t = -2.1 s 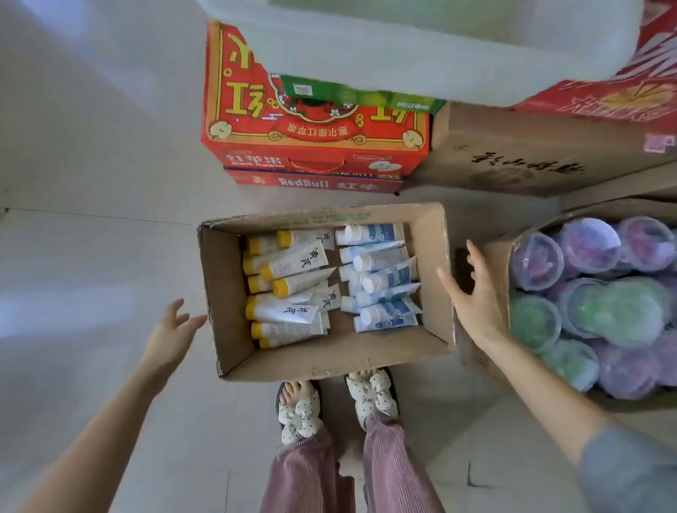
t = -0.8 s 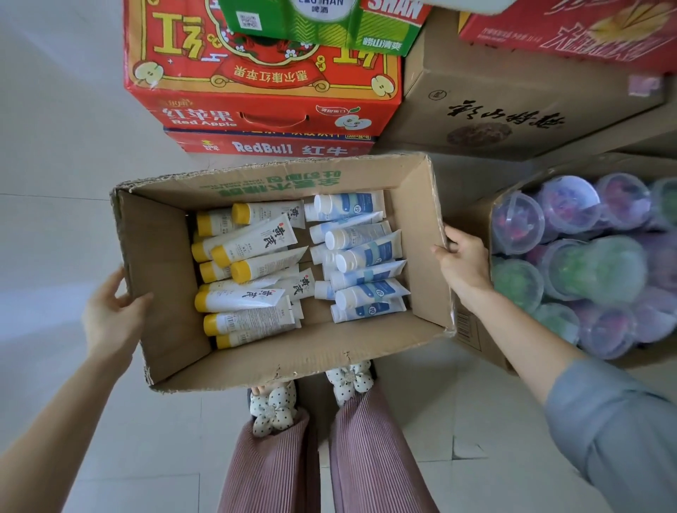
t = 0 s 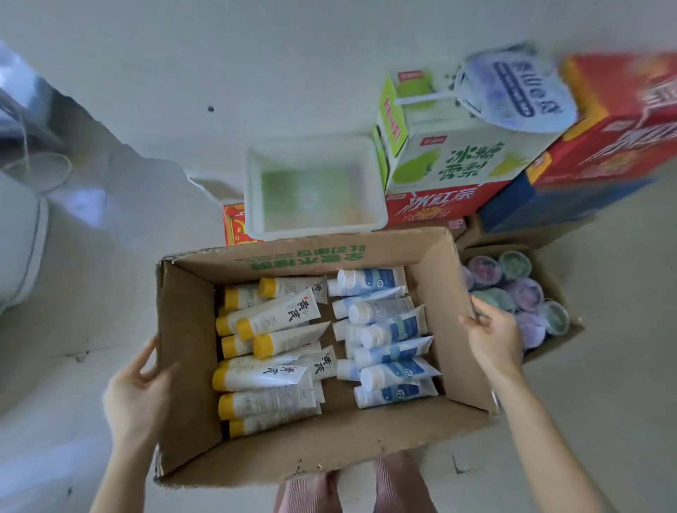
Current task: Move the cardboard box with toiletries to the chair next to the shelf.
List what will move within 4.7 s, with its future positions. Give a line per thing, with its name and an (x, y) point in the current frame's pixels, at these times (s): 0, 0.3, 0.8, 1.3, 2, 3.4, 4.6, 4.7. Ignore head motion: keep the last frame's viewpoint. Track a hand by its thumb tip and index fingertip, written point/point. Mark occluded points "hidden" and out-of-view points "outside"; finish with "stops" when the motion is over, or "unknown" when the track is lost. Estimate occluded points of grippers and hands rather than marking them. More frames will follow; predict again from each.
open cardboard box of toiletries: (320, 354) (348, 383) outside outside outside outside hidden hidden
left hand: (174, 365)/(153, 332) (131, 360)/(110, 305) (341, 433)/(359, 342) outside outside outside unknown
right hand: (463, 320)/(461, 298) (581, 379)/(584, 342) outside unknown

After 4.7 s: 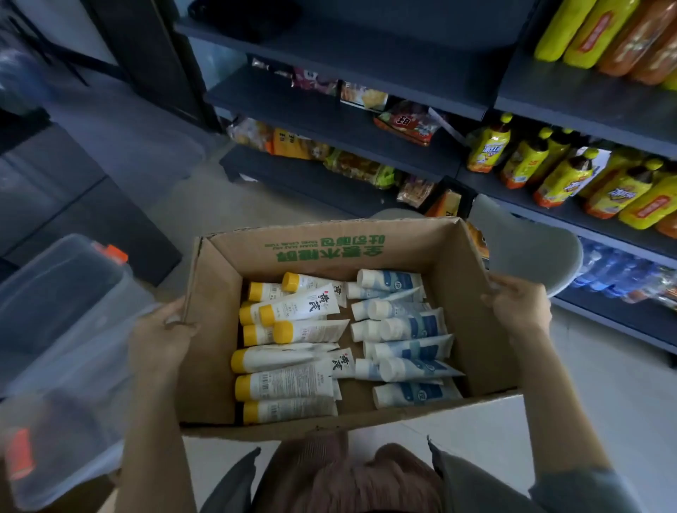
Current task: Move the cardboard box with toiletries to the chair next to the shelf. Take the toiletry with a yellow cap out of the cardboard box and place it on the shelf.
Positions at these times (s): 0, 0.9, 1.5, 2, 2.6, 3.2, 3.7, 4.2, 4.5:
open cardboard box of toiletries: (344, 330) (364, 212) (408, 239) (407, 248) (410, 221) (412, 221) (414, 232) stops
white tube with yellow cap: (279, 358) (279, 358) (279, 358) (279, 358) (279, 358) (279, 358) (370, 232) (401, 194) (417, 156)
left hand: (195, 321)/(186, 294) (292, 162)/(289, 150) (351, 185)/(349, 176) (356, 195)/(353, 188) (373, 153)/(379, 152) (384, 157)/(403, 156) (393, 170)/(410, 173) (397, 166)/(413, 171) (408, 152)/(421, 164)
right hand: (484, 292)/(486, 271) (463, 211)/(468, 204) (487, 248)/(498, 243) (486, 257)/(494, 258) (425, 215)/(443, 231) (381, 228)/(386, 250) (389, 239)/(388, 249) (415, 199)/(417, 202) (436, 150)/(439, 155)

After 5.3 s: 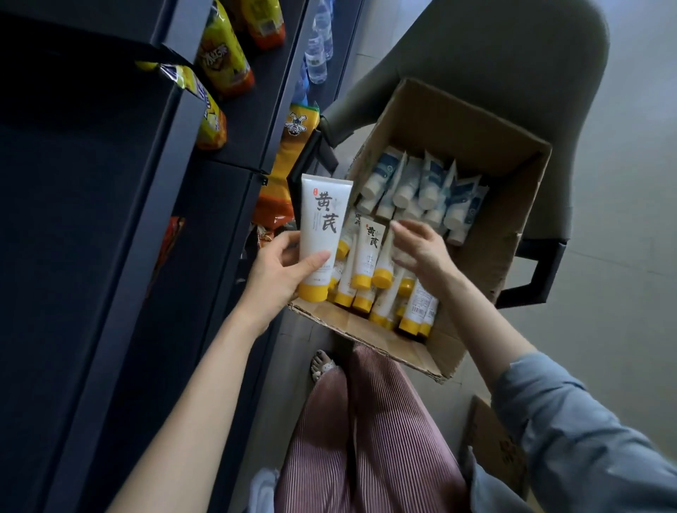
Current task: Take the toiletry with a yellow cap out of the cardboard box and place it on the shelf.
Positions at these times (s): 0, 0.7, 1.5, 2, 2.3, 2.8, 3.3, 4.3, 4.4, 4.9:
white tube with yellow cap: (320, 238) (282, 224) (206, 223) hidden hidden hidden hidden hidden hidden hidden
white tube with yellow cap: (367, 252) (363, 249) (355, 224) (239, 173) hidden hidden hidden hidden hidden hidden
left hand: (327, 252)/(319, 233) (290, 236)/(283, 223) (222, 239)/(212, 222) outside unknown
right hand: (390, 227)/(396, 223) (353, 257)/(375, 244) (337, 232)/(346, 225) (210, 193)/(233, 150) unknown

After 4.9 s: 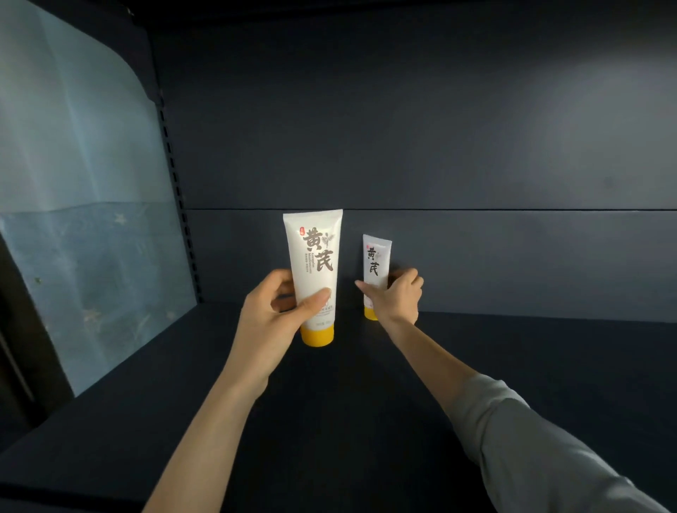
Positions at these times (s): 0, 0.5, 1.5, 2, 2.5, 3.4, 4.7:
white tube with yellow cap: (315, 276) (415, 267) (438, 267) (401, 277) (403, 282) (403, 282) hidden
left hand: (326, 293)/(316, 276) (419, 282)/(409, 263) (350, 358)/(318, 301) (308, 373)/(281, 316) (321, 372)/(298, 320) (487, 461)/(431, 355) unknown
right hand: (358, 282)/(396, 277) (424, 308)/(407, 294) (417, 294)/(433, 275) (388, 306)/(406, 287) (415, 298)/(432, 280) outside unknown

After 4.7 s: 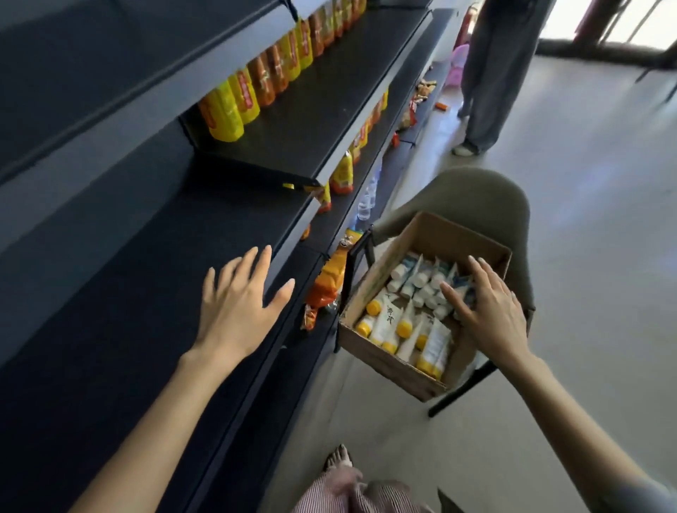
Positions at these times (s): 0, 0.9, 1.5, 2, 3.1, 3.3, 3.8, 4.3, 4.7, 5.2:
white tube with yellow cap and reddish lettering: (407, 317) (407, 317) (406, 324) (392, 300) (331, 285) (331, 289) (330, 293) (324, 299) (320, 308) (298, 300)
white tube with yellow cap: (385, 323) (385, 323) (385, 323) (385, 323) (385, 323) (385, 323) (381, 324) (376, 320) (377, 311) (358, 284)
left hand: (292, 280)/(265, 242) (356, 289)/(342, 270) (359, 291)/(348, 277) (363, 287)/(359, 280) (331, 274)/(333, 275) (333, 277)/(333, 280) (331, 282)/(332, 284) (325, 288)/(326, 289) (323, 299)/(324, 298) (306, 303)/(298, 285)
right hand: (442, 284)/(470, 254) (393, 310)/(416, 305) (398, 326)/(409, 318) (394, 310)/(388, 300) (385, 301)/(398, 300) (375, 313)/(400, 310) (373, 317)/(404, 307) (375, 316)/(384, 312) (372, 314)/(377, 306) (357, 286)/(358, 272)

